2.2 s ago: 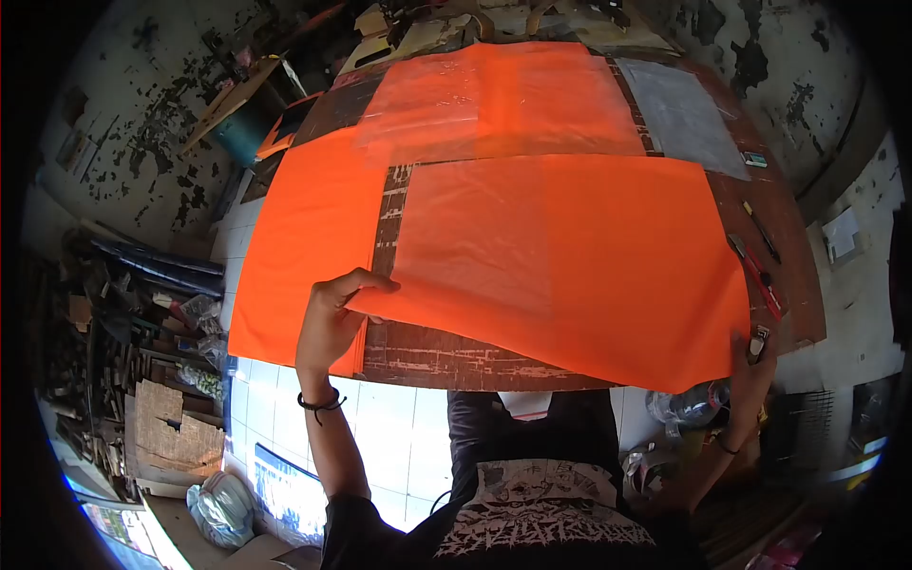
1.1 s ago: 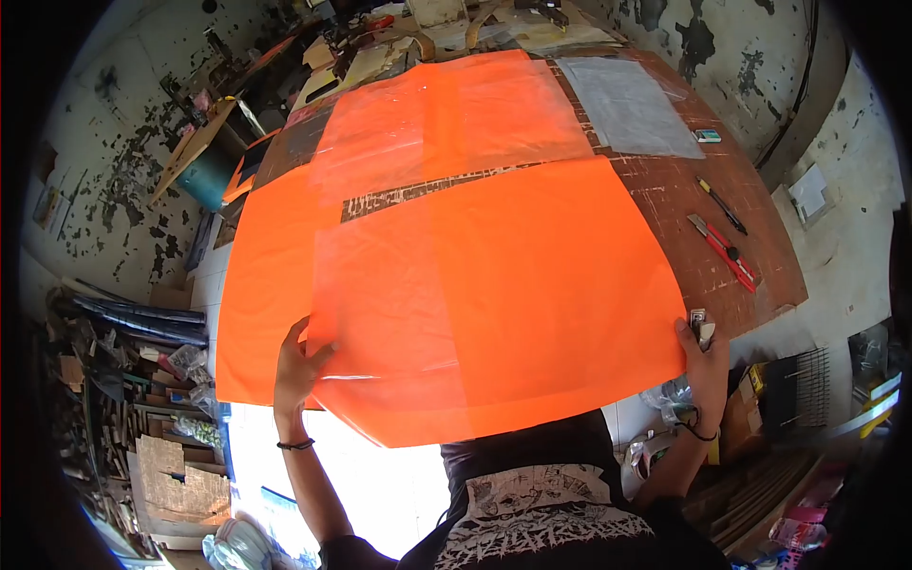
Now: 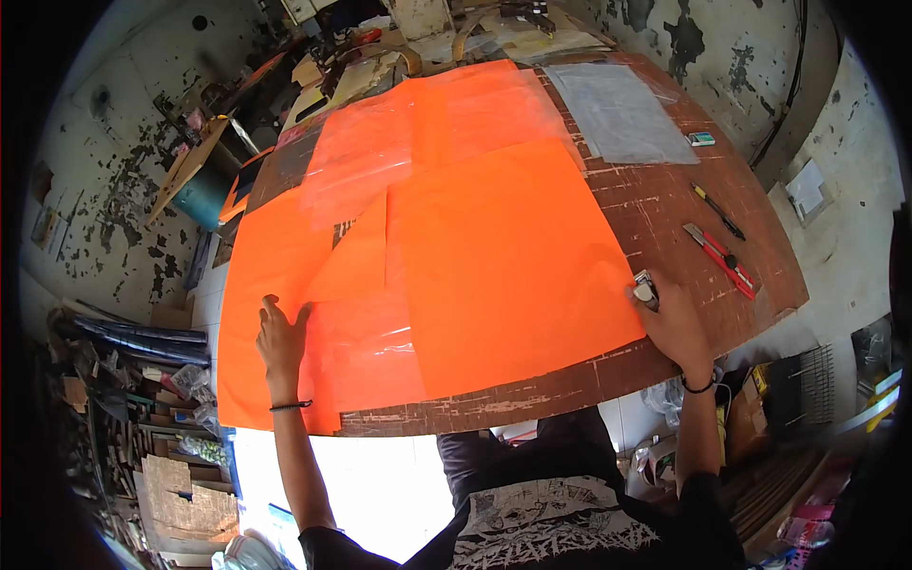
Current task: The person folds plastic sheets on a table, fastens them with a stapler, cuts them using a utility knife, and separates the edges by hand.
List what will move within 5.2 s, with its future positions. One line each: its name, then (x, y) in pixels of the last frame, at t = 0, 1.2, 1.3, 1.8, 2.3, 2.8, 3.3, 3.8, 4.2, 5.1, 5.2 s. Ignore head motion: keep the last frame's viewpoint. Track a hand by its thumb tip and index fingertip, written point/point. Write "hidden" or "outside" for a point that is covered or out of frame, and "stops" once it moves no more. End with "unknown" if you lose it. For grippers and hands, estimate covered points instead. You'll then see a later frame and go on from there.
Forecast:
orange sheet with clear plastic panel: (463, 285) (474, 270) (456, 282) (519, 250) (545, 246) (550, 248) (548, 250) (546, 249) (541, 249) (520, 251) (519, 249)
grey metal stapler: (646, 291) (658, 335) (662, 330) (664, 325) (670, 311) (671, 309) (673, 308) (676, 309) (664, 330) (652, 327) (650, 327)
left hand: (302, 303)/(278, 297) (281, 249)/(278, 263) (304, 244)/(292, 249) (517, 297)/(533, 272) (630, 352)/(642, 320) (617, 336)/(631, 312) (617, 336)/(620, 323) (615, 325)/(611, 325) (613, 325)/(610, 316) (614, 315)/(605, 316) (614, 315)/(606, 319)
right hand: (632, 288)/(643, 289) (640, 337)/(648, 306) (641, 335)/(652, 300) (660, 333)/(658, 303) (664, 322)/(666, 293) (666, 321)/(667, 291) (663, 311)/(669, 301) (663, 313)/(668, 301) (637, 331)/(648, 318) (620, 327)/(633, 311) (619, 330)/(632, 313)

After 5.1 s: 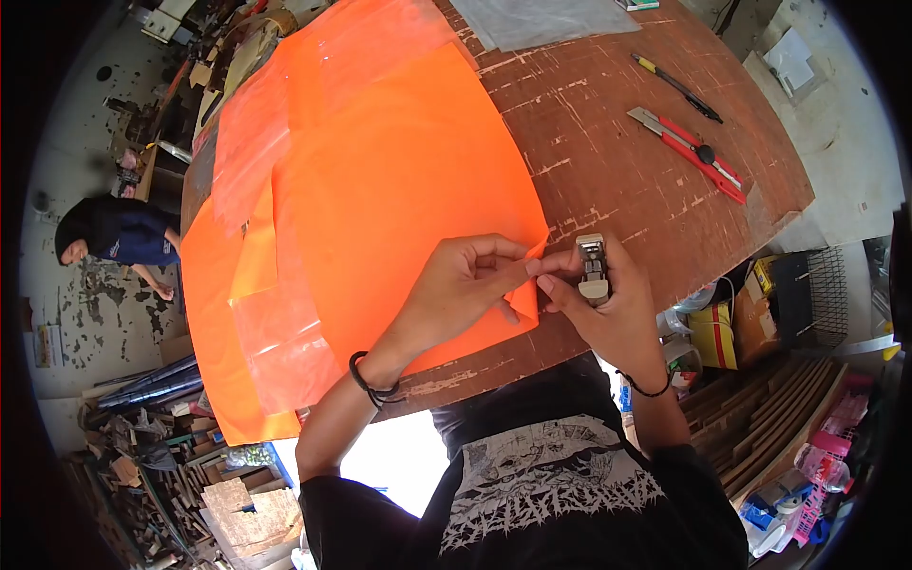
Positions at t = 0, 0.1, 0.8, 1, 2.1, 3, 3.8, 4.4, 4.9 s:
orange sheet with clear plastic panel: (382, 214) (380, 210) (379, 212) (381, 216) (382, 222) (304, 264) (314, 308) (362, 250) (379, 255)
grey metal stapler: (593, 269) (592, 269) (595, 265) (597, 266) (610, 269) (652, 241) (734, 188) (665, 303) (679, 277)
left hand: (532, 263)/(528, 260) (532, 263)/(529, 266) (526, 290)/(522, 289) (527, 290)/(527, 288) (525, 295)/(534, 282) (95, 294)/(86, 267) (184, 389)/(178, 383) (693, 554)/(888, 199) (330, 365)/(320, 346)
right hand: (544, 278)/(564, 249) (546, 279)/(563, 251) (546, 267)/(566, 250) (544, 274)/(564, 255) (546, 298)/(577, 263) (597, 231)/(624, 234) (699, 167)/(707, 173) (616, 308)/(609, 267) (697, 271)/(656, 264)

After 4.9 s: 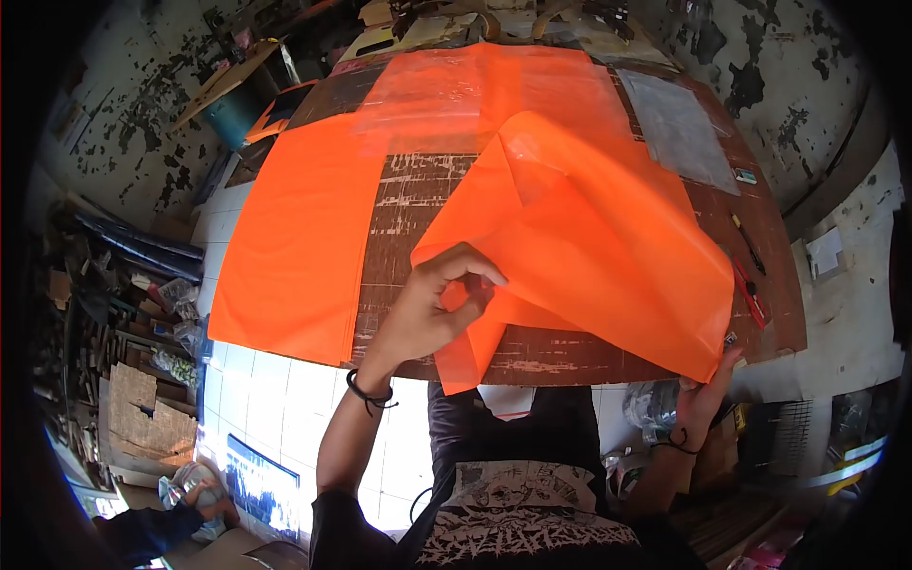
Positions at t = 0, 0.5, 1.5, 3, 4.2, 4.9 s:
orange sheet with clear plastic panel: (577, 242) (580, 258) (551, 267) (510, 262) (488, 267) (495, 268)
grey metal stapler: (730, 341) (706, 352) (749, 171) (461, 156) stops
left hand: (488, 301)/(505, 278) (573, 354)/(571, 258) (384, 250)/(411, 252) (428, 199)/(434, 205) (431, 195)/(426, 187) (440, 196)/(437, 188)
right hand: (739, 340)/(713, 334) (688, 367)/(702, 344) (729, 162)/(742, 157) (446, 197)/(446, 190) (464, 187)/(470, 184) (452, 198)/(459, 188)

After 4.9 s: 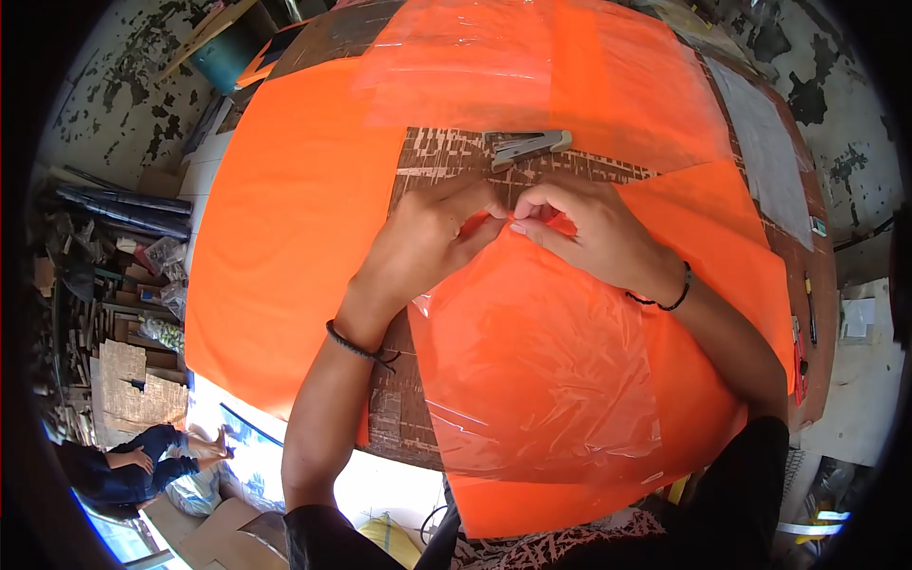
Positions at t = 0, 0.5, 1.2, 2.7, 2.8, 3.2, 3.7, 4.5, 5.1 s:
left hand: (498, 219)/(496, 208) (498, 218)/(499, 208) (496, 222)/(495, 214) (505, 219)/(500, 208) (504, 218)/(501, 208) (505, 213)/(500, 205) (500, 215)/(495, 210) (498, 215)/(493, 201) (479, 211)/(486, 206)
right hand: (520, 228)/(533, 212) (517, 225)/(533, 211) (519, 229)/(535, 216) (532, 220)/(532, 203) (532, 219)/(532, 200) (530, 212)/(532, 202) (527, 216)/(533, 203) (520, 221)/(523, 202) (522, 214)/(526, 203)

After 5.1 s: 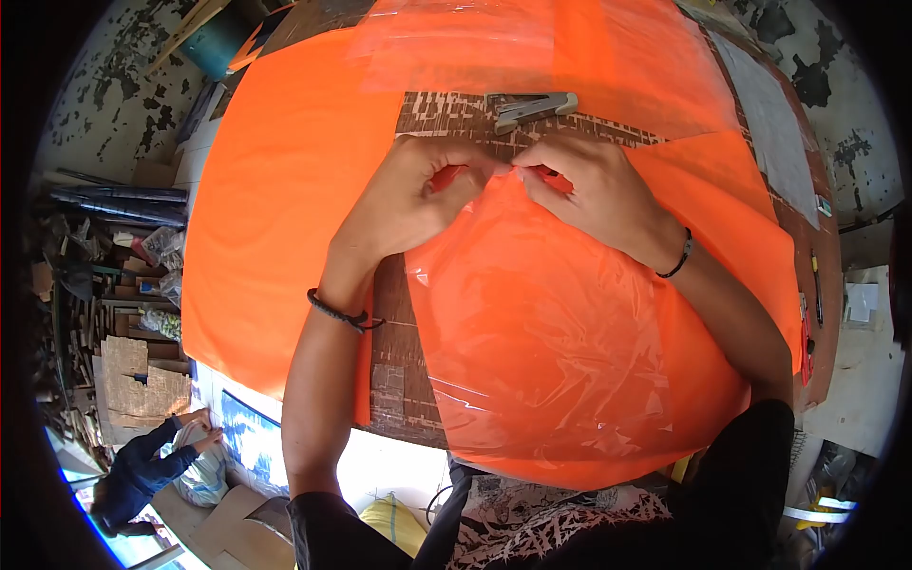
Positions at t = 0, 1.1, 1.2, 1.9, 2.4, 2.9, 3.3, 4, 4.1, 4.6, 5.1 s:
orange sheet with clear plastic panel: (581, 325) (582, 326) (584, 329) (585, 325) (583, 310) stops
left hand: (483, 173)/(490, 168) (495, 184)/(497, 169) (494, 189)/(494, 172) (498, 193)/(497, 176) (498, 181)/(501, 162) (503, 176)/(501, 162) (506, 178)/(505, 166) (510, 180)/(509, 162) (510, 179)/(509, 161) (507, 176)/(506, 160) (504, 174)/(502, 163)
right hand: (528, 175)/(533, 164) (524, 185)/(539, 181) (523, 186)/(539, 184) (532, 179)/(549, 178) (539, 180)/(545, 174) (537, 171)/(538, 163) (535, 166)/(536, 160) stops

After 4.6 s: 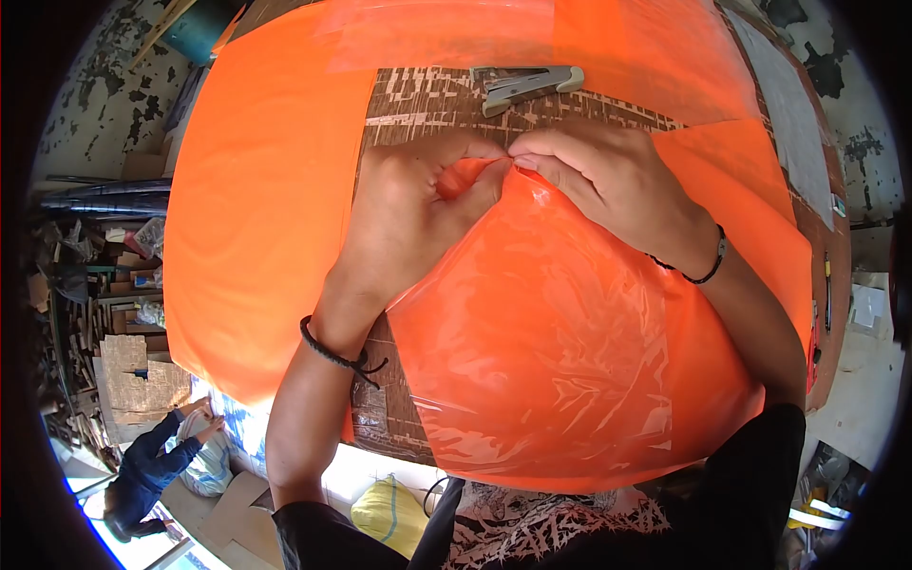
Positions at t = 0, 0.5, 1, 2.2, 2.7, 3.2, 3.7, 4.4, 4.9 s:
orange sheet with clear plastic panel: (577, 328) (576, 328) (577, 326) (581, 332) (587, 335) (584, 333) (594, 336) (603, 336) (605, 331)
right hand: (530, 168)/(528, 148) (531, 161)/(528, 142) (536, 181)/(529, 156) (527, 162)/(537, 146) (524, 159)/(537, 142) (524, 157)/(533, 143) (526, 157)/(539, 134) (521, 163)/(531, 143) (544, 122)/(562, 103)

